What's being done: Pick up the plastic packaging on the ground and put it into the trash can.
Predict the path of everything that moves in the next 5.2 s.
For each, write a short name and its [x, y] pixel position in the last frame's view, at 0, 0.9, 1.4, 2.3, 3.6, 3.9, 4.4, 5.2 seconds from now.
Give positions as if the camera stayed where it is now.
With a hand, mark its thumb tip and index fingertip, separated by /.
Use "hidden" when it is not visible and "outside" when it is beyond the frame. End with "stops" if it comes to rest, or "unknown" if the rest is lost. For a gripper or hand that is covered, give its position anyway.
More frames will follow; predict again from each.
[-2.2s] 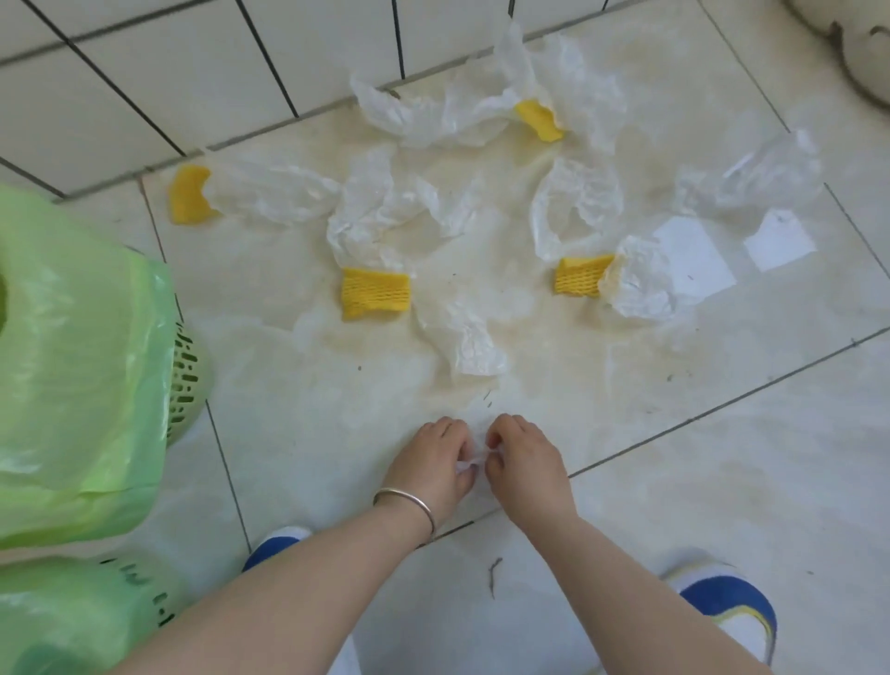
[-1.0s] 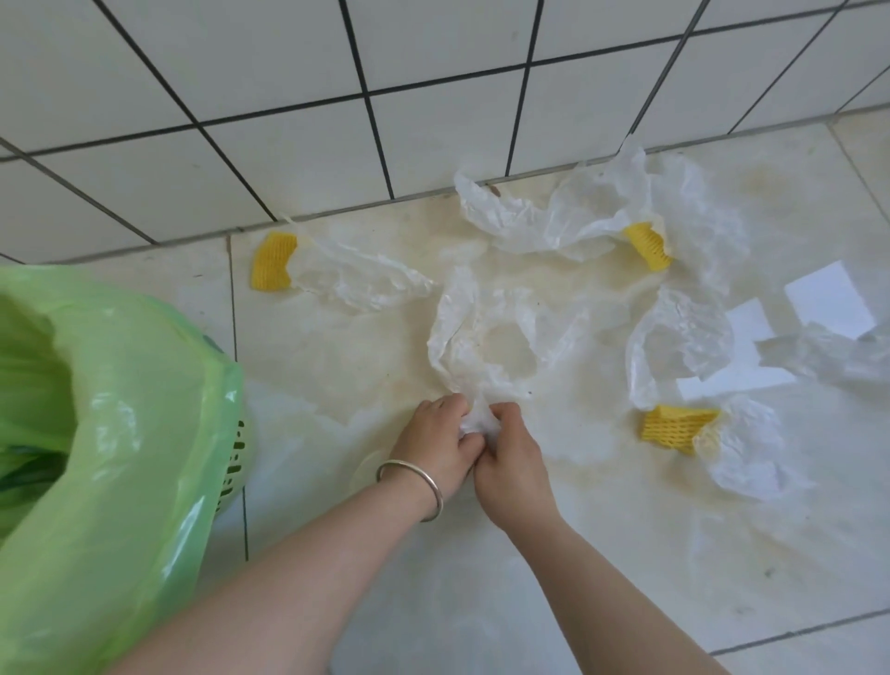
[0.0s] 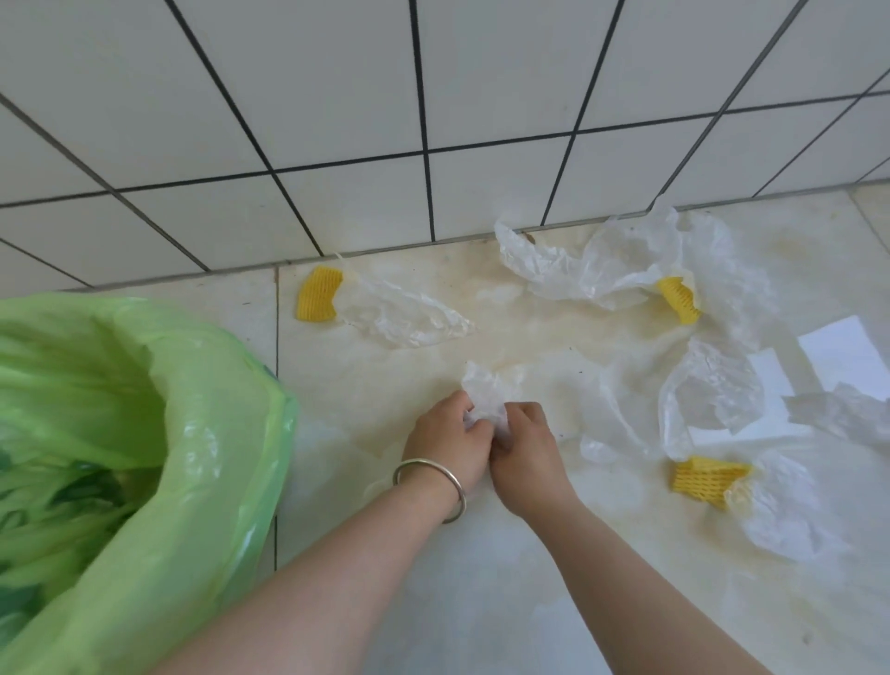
clear plastic wrap with yellow foam net: [488, 404] hidden outside [96, 415] [100, 492] stops
clear plastic wrap with yellow foam net: [751, 490] [751, 490] [751, 490] [751, 490] [751, 490] [751, 490] [751, 490] [748, 430]

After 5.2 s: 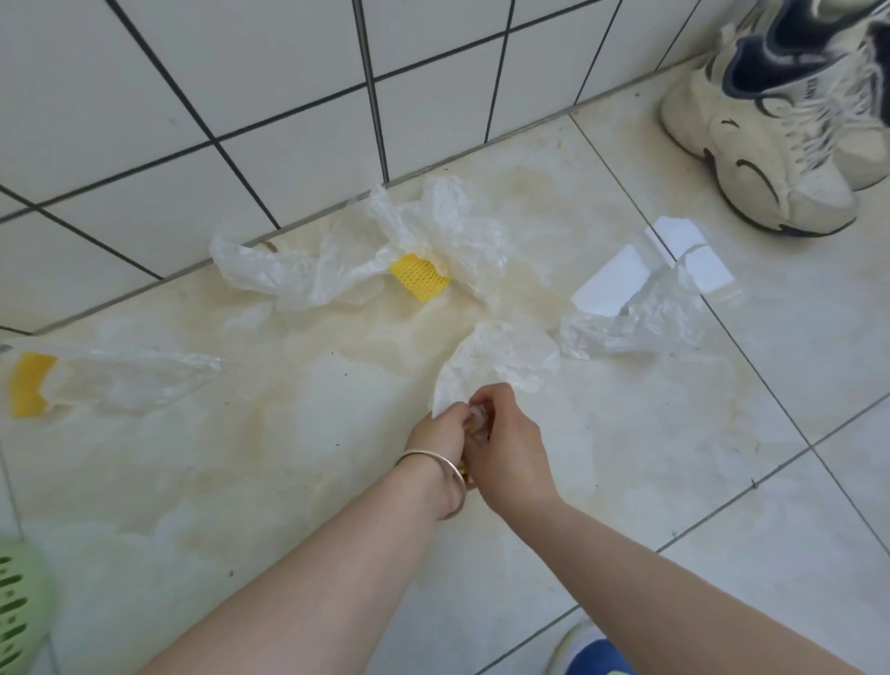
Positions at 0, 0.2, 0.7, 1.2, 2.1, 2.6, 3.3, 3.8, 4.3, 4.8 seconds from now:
clear plastic wrap with yellow foam net: [484, 390] [483, 396] [501, 390] [491, 363] [93, 433] outside outside outside outside hidden
left hand: [476, 423]/[486, 421] [476, 421]/[486, 409] [517, 354]/[546, 360] [481, 358]/[490, 344] [103, 439]/[88, 432] outside outside outside [50, 374]/[30, 319] [120, 380]/[102, 370]
right hand: [468, 426]/[468, 405] [498, 397]/[508, 374] [501, 343]/[493, 325] [562, 340]/[622, 293] [64, 446]/[70, 449] outside outside outside [50, 345]/[42, 316] [180, 397]/[146, 355]

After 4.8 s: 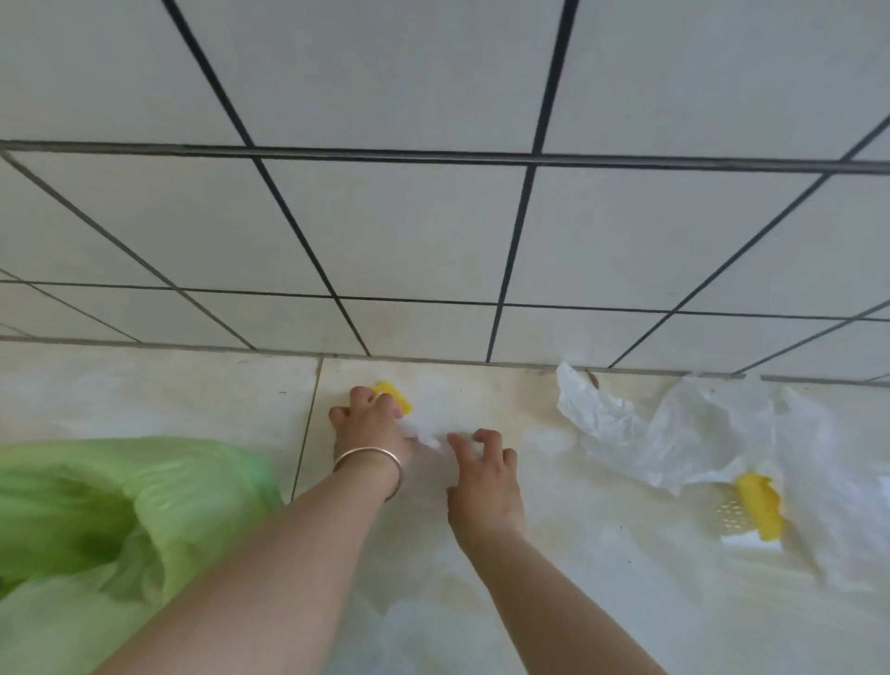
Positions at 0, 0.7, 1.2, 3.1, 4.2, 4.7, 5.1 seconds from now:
clear plastic wrap with yellow foam net: [730, 452] [730, 452] [683, 438] outside hidden outside hidden
left hand: [415, 435]/[399, 412] [647, 437]/[628, 465] [594, 396]/[578, 353] outside unknown
right hand: [462, 486]/[449, 427] [625, 482]/[625, 460] [744, 461]/[839, 422] outside unknown

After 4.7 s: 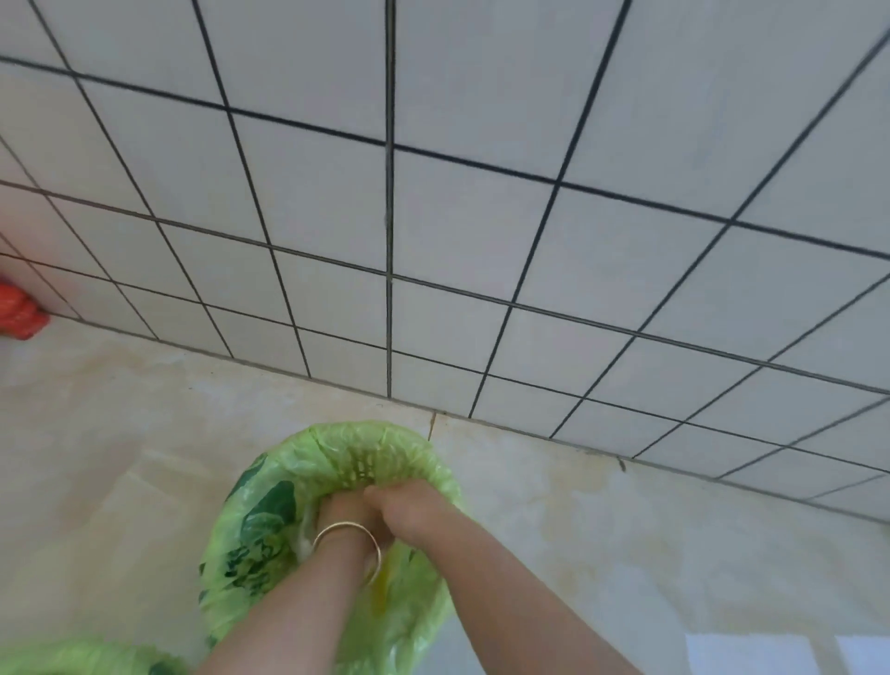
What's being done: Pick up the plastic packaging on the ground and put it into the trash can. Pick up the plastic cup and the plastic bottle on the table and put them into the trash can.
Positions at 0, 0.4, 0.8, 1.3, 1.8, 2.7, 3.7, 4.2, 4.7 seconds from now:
clear plastic wrap with yellow foam net: [355, 536] outside outside [361, 549] [355, 559] hidden hidden hidden hidden
right hand: [371, 489]/[372, 511] [451, 515]/[444, 528] [471, 503]/[458, 477] [330, 510]/[340, 502] [380, 506]/[382, 496] unknown

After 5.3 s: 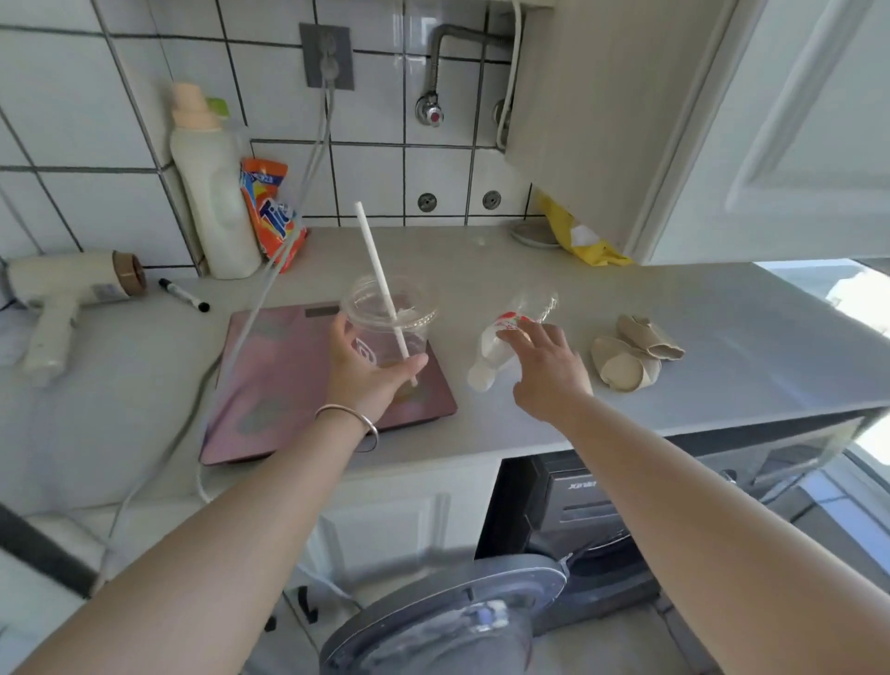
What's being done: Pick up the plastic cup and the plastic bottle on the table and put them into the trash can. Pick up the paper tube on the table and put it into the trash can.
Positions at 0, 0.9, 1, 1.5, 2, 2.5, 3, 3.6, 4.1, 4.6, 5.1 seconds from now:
clear plastic cup with straw: [389, 334] [573, 349] [665, 418] outside hidden hidden hidden outside stops
plastic bottle with red label and white cap: [509, 334] [743, 388] outside hidden hidden hidden hidden hidden hidden hidden hidden
left hand: [420, 362]/[359, 313] [624, 407]/[564, 348] [721, 502]/[657, 416] unknown
right hand: [527, 378]/[501, 324] [726, 397]/[792, 391] [887, 528]/outside unknown

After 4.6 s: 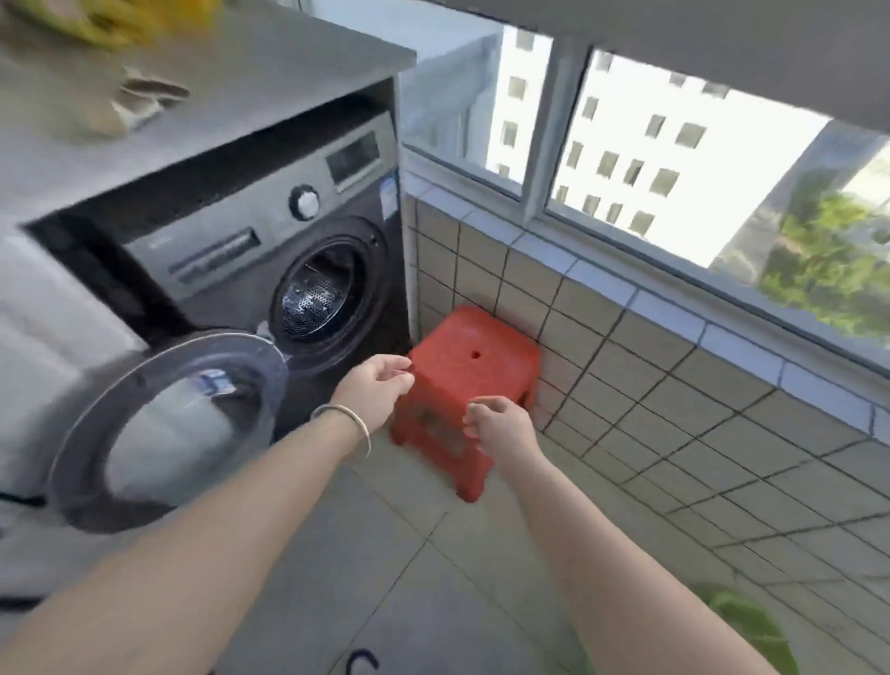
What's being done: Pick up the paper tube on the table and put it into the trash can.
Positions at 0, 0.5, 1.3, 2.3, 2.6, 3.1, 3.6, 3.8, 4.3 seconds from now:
brown paper tube: [118, 114] [118, 114] [106, 105] [138, 100] [214, 99] [456, 309] outside outside outside
brown paper tube: [153, 90] [153, 90] [138, 80] [221, 119] [278, 131] [477, 358] outside outside outside
left hand: [411, 378]/[415, 364] [162, 289]/[168, 276] [89, 116]/[89, 94] [146, 114]/[134, 98] [215, 108]/[208, 97] [445, 322]/[449, 309] outside outside outside
right hand: [472, 413]/[464, 409] [203, 290]/[186, 285] [151, 90]/[134, 79] [158, 74]/[195, 53] [230, 82]/[272, 75] [511, 320]/[491, 328] outside/[655, 646] outside outside

